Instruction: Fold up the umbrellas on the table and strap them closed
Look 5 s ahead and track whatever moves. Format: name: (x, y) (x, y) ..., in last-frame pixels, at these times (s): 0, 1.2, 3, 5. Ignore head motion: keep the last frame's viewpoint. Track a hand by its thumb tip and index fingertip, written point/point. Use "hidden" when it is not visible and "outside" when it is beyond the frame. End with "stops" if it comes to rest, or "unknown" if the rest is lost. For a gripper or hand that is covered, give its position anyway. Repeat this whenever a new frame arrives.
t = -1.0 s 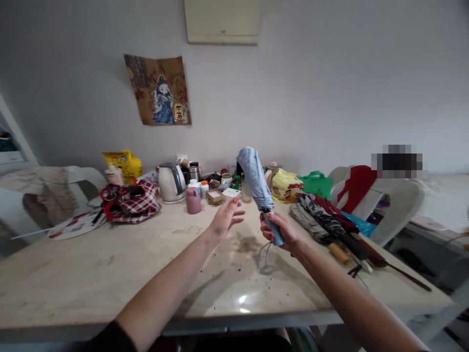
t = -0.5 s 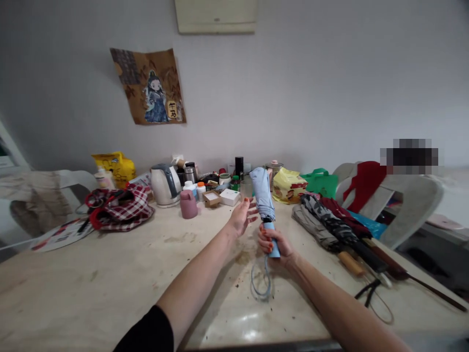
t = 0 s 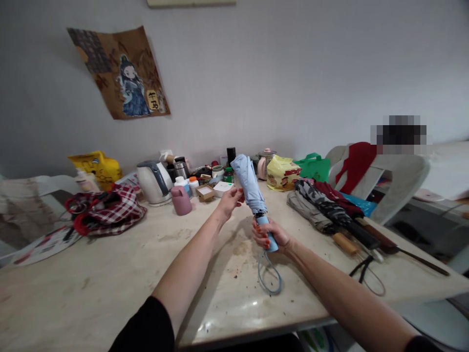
light blue umbrella: (253, 196) (241, 196) outside outside
camouflage umbrella: (334, 210) (334, 210) (240, 215) hidden
left hand: (248, 188)/(242, 195) (238, 234)/(241, 229) (238, 214)/(231, 234) unknown
right hand: (257, 232)/(257, 228) (226, 237)/(229, 244) (266, 252)/(266, 223) (323, 233)/(329, 238)

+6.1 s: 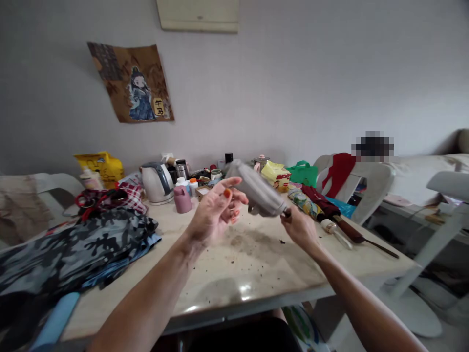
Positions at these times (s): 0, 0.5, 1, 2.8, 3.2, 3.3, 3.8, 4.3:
grey umbrella with wooden handle: (255, 191) (291, 173) (239, 178) (74, 225) stops
maroon umbrella: (322, 204) (322, 204) (322, 204) hidden hidden (308, 187) (255, 200) (254, 198)
left hand: (235, 194)/(241, 188) (213, 241)/(212, 246) (237, 231)/(243, 226) unknown
right hand: (280, 216)/(284, 218) (288, 203)/(300, 204) (249, 218)/(267, 222) unknown

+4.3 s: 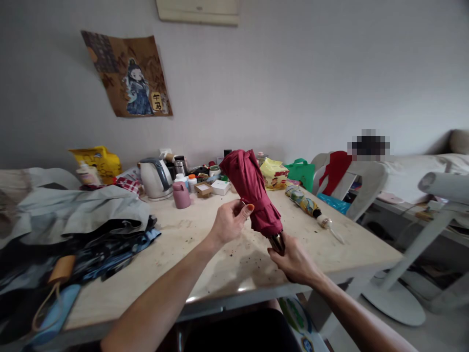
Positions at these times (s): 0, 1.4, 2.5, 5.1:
maroon umbrella: (254, 194) (214, 198) (168, 231) (177, 233)
yellow and green patterned umbrella: (304, 203) (304, 203) (297, 191) hidden
left hand: (256, 204)/(244, 217) (247, 224)/(247, 229) (174, 255)/(170, 258) unknown
right hand: (270, 249)/(275, 246) (241, 269)/(240, 279) (311, 216)/(310, 223) (252, 251)/(248, 247)

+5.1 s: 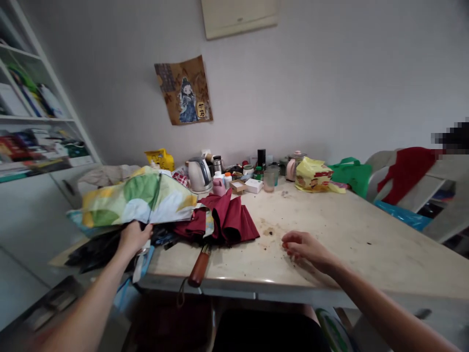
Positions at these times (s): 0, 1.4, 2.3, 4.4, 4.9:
maroon umbrella: (218, 221) (228, 220) (276, 226) (283, 204) (300, 224)
right hand: (287, 249)/(282, 244) (284, 252)/(280, 249) (304, 235)/(300, 232) unknown

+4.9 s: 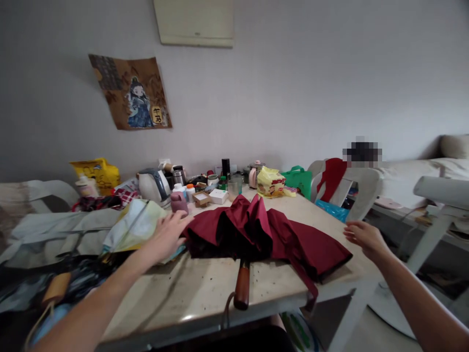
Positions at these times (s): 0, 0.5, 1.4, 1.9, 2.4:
maroon umbrella: (260, 233) (254, 224) (257, 209) (253, 232) (247, 216)
left hand: (184, 235)/(193, 220) (252, 239)/(243, 226) (229, 251)/(235, 220) (213, 239)/(209, 230) (210, 217)/(214, 204)
right hand: (342, 226)/(344, 224) (268, 233)/(274, 231) unknown

